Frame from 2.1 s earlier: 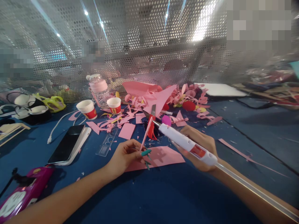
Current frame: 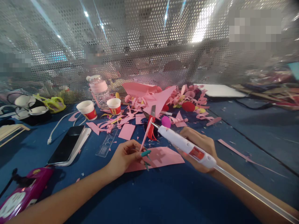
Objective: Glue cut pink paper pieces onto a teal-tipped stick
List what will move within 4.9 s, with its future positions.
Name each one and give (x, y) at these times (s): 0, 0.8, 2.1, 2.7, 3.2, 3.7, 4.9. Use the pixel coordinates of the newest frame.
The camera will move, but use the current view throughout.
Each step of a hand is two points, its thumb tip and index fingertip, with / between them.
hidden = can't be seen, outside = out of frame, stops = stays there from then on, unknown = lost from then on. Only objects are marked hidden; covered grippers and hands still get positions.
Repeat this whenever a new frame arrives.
white hot glue gun: (186, 146) (180, 146) (173, 150) (178, 145) (179, 143) hidden (179, 142)
right hand: (179, 147)/(181, 145) (178, 148)/(174, 140) (173, 153)/(167, 145) (177, 147)/(172, 140) (176, 145)/(172, 138) unknown

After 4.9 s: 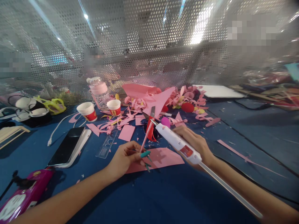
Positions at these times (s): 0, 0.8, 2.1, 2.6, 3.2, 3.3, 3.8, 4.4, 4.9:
white hot glue gun: (178, 143) (179, 145) (177, 146) (177, 145) (172, 153) (171, 154) (169, 152) (169, 156) (169, 152)
right hand: (176, 145)/(173, 138) (177, 146)/(173, 140) (176, 146)/(171, 141) (176, 146)/(171, 141) (174, 157)/(171, 152) (173, 157)/(171, 153) (168, 151)/(167, 149) (168, 156)/(166, 155) (168, 152)/(166, 151)

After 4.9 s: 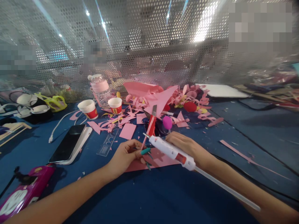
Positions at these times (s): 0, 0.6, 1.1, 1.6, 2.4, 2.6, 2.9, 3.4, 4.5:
white hot glue gun: (171, 152) (172, 149) (173, 150) (171, 154) (174, 145) (173, 146) (170, 152) (170, 153) (177, 140)
right hand: (170, 151)/(168, 150) (173, 153)/(171, 148) (173, 151)/(173, 149) (173, 154)/(170, 152) (173, 145)/(171, 144) (171, 146)/(169, 145) (168, 150)/(166, 149) (167, 150)/(167, 151) (174, 139)/(172, 138)

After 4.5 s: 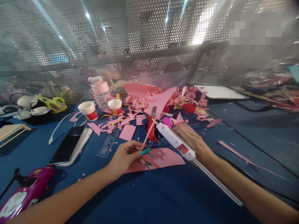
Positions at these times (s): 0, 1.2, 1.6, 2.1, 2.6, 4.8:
white hot glue gun: (176, 141) (169, 153) (170, 153) (170, 152) (170, 143) (193, 137)
pink stick with teal tip: (146, 139) (146, 138) (146, 138) (146, 138) (145, 137) (138, 135)
left hand: (146, 152)/(146, 149) (146, 152)/(145, 148) (146, 152)/(145, 148) (146, 152)/(146, 148) (145, 151)/(145, 146) (142, 145)/(140, 141)
right hand: (173, 140)/(171, 139) (167, 149)/(168, 150) (169, 149)/(168, 149) (169, 150)/(167, 149) (169, 144)/(168, 144) (200, 139)/(199, 130)

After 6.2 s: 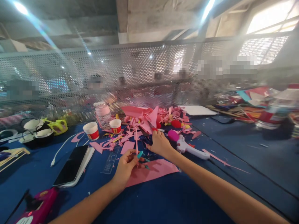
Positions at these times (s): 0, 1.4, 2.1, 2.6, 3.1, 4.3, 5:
pink stick with teal tip: (137, 146) (132, 141) (132, 142) (132, 142) (132, 141) (132, 141) (134, 140)
dark-handled scissors: (149, 139) (161, 138) (154, 139) (154, 139) (154, 139) (156, 138) (157, 138)
pink paper scrap with curved cutout: (146, 128) (148, 141) (145, 147) stops
left hand: (141, 155)/(139, 153) (134, 150)/(133, 148) (133, 150)/(131, 149) (133, 150)/(131, 149) (134, 150)/(132, 149) (133, 149)/(133, 148) (134, 149)/(134, 147)
right hand: (149, 144)/(153, 135) (158, 139)/(156, 138) (157, 144)/(162, 142) (157, 145)/(161, 142) (156, 145)/(161, 143) (161, 145)/(160, 144) (160, 144)/(161, 141)

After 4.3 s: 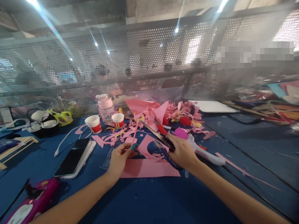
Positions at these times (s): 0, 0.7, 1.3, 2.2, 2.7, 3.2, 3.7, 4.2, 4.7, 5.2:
pink stick with teal tip: (134, 138) (136, 137) (140, 141) (136, 139) stops
dark-handled scissors: (160, 138) (162, 137) (170, 134) (170, 134) (171, 133) (172, 133) (171, 134) (168, 135) (166, 137) (166, 138)
pink paper scrap with curved cutout: (147, 146) (147, 146) (160, 150) (161, 150) (166, 158) stops
left hand: (134, 147)/(135, 145) (135, 147)/(136, 145) (136, 150)/(139, 145) (126, 145)/(133, 142) stops
right hand: (166, 145)/(165, 143) (165, 144)/(166, 140) (174, 139)/(171, 131) (176, 139)/(172, 130) (177, 138)/(174, 130) (178, 138)/(176, 130) (179, 138)/(176, 131) (172, 143)/(174, 133) (169, 145)/(172, 135) (167, 144)/(171, 138)

